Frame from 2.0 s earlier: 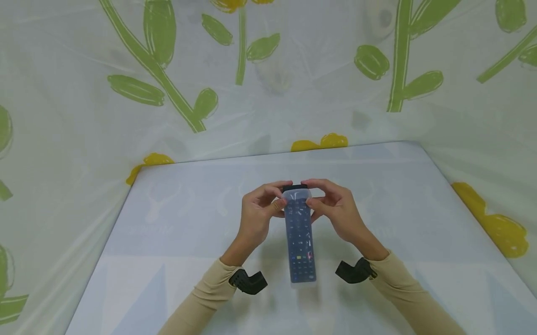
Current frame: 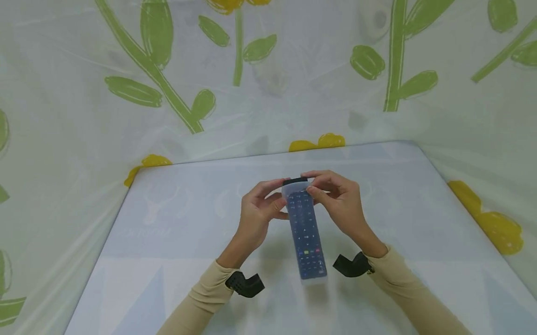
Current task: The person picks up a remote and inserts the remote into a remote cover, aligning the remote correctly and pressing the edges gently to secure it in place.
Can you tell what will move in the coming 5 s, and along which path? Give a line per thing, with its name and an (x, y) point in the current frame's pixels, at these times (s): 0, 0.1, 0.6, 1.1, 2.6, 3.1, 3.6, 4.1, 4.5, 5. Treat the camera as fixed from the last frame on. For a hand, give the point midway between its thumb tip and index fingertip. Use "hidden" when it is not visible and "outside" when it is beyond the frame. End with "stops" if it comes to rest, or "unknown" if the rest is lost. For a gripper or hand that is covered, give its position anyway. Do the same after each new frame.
black remote control: (305, 229) (305, 227) (296, 229) (294, 238) (289, 228) (289, 240) (291, 240) (292, 245) (292, 246) (292, 240)
translucent silicone remote cover: (305, 234) (305, 232) (297, 233) (294, 240) (288, 238) (288, 248) (290, 248) (291, 254) (290, 254) (290, 249)
left hand: (285, 190) (284, 192) (283, 194) (286, 191) (284, 192) (289, 194) (295, 197) (299, 202) (299, 200) (299, 198)
right hand: (308, 189) (308, 189) (306, 192) (310, 199) (300, 199) (304, 213) (308, 208) (306, 210) (309, 215) (311, 214)

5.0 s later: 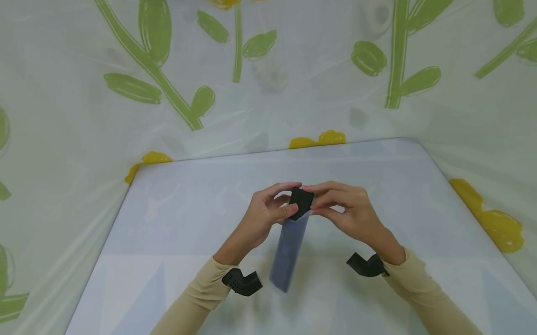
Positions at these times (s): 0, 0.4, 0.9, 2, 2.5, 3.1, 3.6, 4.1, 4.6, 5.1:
black remote control: (291, 239) (290, 240) (306, 231) (307, 242) (301, 249) (295, 245) (301, 234) (302, 234) (299, 226) (304, 240)
translucent silicone remote cover: (289, 248) (288, 247) (307, 239) (308, 250) (303, 257) (294, 254) (301, 243) (302, 241) (296, 234) (306, 247)
left hand: (299, 196) (300, 201) (294, 193) (287, 217) (284, 214) (288, 214) (293, 216) (291, 218) (289, 210) (290, 218)
right hand: (311, 214) (313, 211) (319, 196) (299, 203) (296, 213) (302, 211) (305, 211) (301, 218) (297, 212) (296, 212)

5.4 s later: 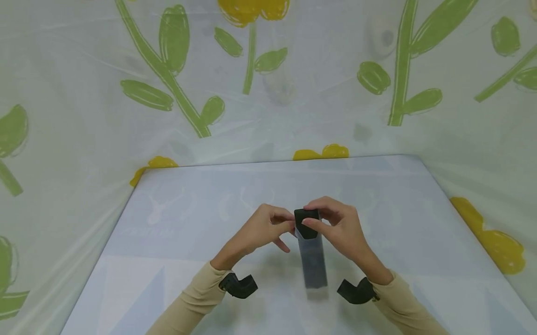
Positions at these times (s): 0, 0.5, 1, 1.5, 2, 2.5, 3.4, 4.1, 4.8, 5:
black remote control: (311, 248) (306, 248) (304, 244) (304, 240) (304, 241) (291, 238) (301, 231) (297, 240) stops
translucent silicone remote cover: (312, 255) (306, 255) (304, 250) (305, 247) (305, 246) (289, 244) (303, 238) (297, 246) stops
left hand: (298, 227) (294, 223) (289, 210) (288, 209) (287, 211) (290, 206) (290, 203) (289, 209) (292, 211) (288, 210)
right hand: (305, 218) (304, 217) (296, 216) (292, 219) (290, 216) (292, 210) (302, 211) (305, 215) stops

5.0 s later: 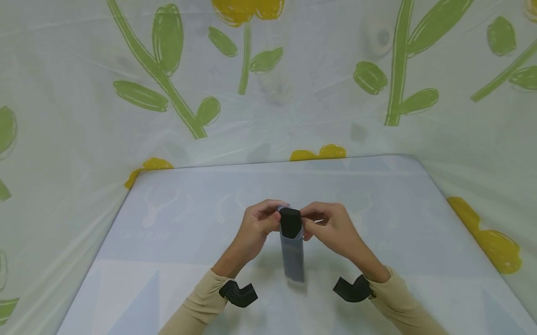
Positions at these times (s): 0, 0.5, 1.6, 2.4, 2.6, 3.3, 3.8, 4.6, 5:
translucent silicone remote cover: (293, 250) (294, 250) (292, 251) (290, 248) (288, 247) (281, 246) (288, 249) (286, 248) (290, 245)
left hand: (283, 212) (282, 209) (279, 217) (280, 214) (281, 215) (289, 212) (287, 213) (294, 214) (297, 213)
right hand: (298, 221) (296, 224) (295, 231) (294, 230) (296, 230) (296, 228) (306, 226) (304, 232) (307, 224)

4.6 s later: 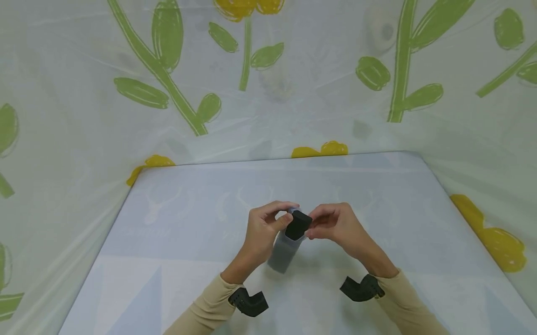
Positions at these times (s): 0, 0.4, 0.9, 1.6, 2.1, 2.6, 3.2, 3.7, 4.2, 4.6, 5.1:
black remote control: (289, 240) (292, 237) (290, 234) (295, 215) (287, 229) (292, 241) (303, 219) stops
translucent silicone remote cover: (287, 246) (291, 242) (290, 239) (293, 215) (285, 234) (291, 242) (302, 220) stops
left hand: (295, 211) (298, 211) (297, 214) (306, 217) (301, 216) (300, 207) (299, 205) (298, 214) (297, 213) (299, 210) (296, 190)
right hand: (305, 230) (308, 222) (302, 213) (312, 208) (308, 221) (306, 222) (314, 188) (313, 185) (310, 189) (313, 186) (313, 186)

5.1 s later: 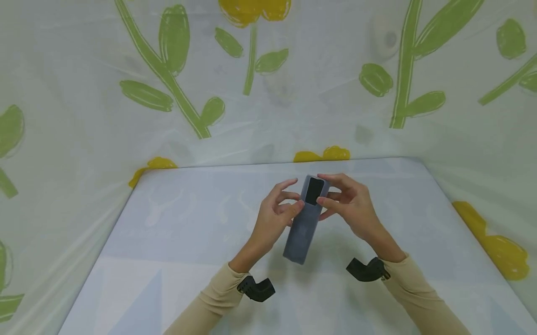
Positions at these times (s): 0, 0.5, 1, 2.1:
black remote control: (305, 219) (308, 208) (306, 216) (294, 228)
translucent silicone remote cover: (305, 221) (306, 210) (306, 216) (294, 228)
left hand: (300, 194) (296, 205) (293, 206) (285, 226)
right hand: (317, 190) (317, 199) (310, 229) (299, 229)

